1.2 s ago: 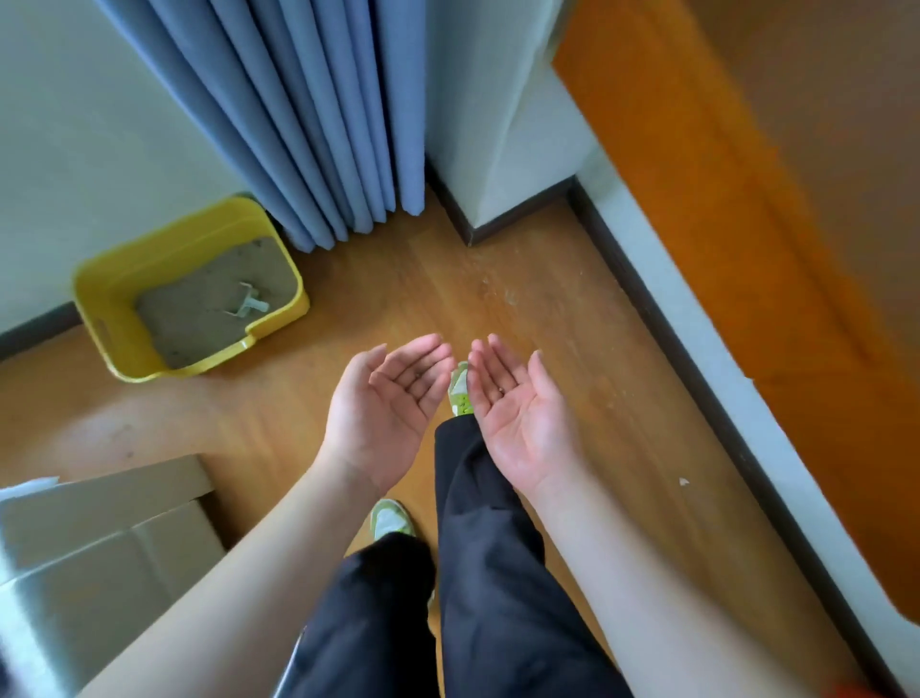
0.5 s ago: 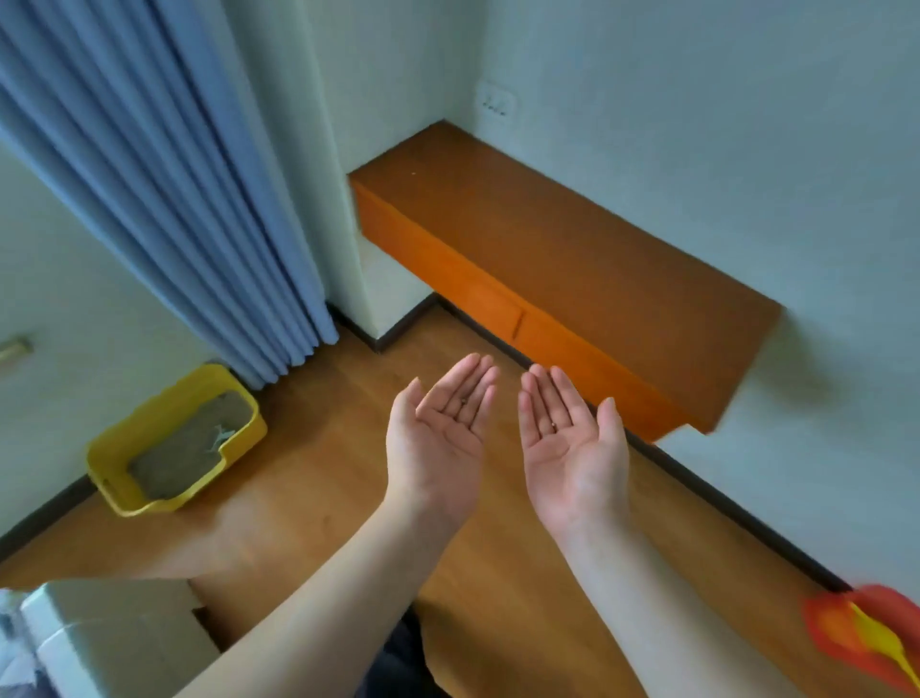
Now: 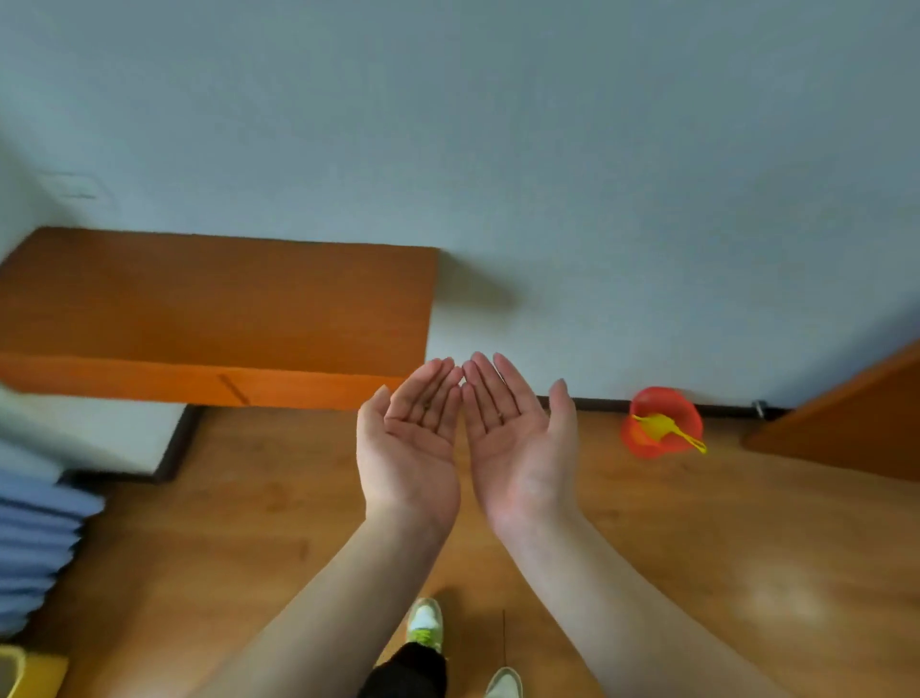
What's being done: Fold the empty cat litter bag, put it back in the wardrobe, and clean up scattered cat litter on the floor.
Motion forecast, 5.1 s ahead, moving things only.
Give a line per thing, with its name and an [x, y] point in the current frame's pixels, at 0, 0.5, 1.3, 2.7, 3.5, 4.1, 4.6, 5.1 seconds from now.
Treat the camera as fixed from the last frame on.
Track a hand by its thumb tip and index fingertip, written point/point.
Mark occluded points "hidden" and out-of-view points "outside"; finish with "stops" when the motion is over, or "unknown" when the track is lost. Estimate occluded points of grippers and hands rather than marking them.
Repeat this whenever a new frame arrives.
left hand: [390, 393]/[440, 370] [638, 328]/[686, 323] [854, 345]/[887, 346] [675, 408]/[686, 411] [652, 401]/[658, 403] [661, 399]/[656, 401] [688, 410]/[679, 392] [726, 376]/[711, 366]
right hand: [554, 382]/[492, 367] [827, 394]/[752, 355] outside [712, 430]/[696, 418] [689, 419]/[671, 412] [703, 422]/[684, 416] [706, 407]/[703, 406] [728, 391]/[733, 374]

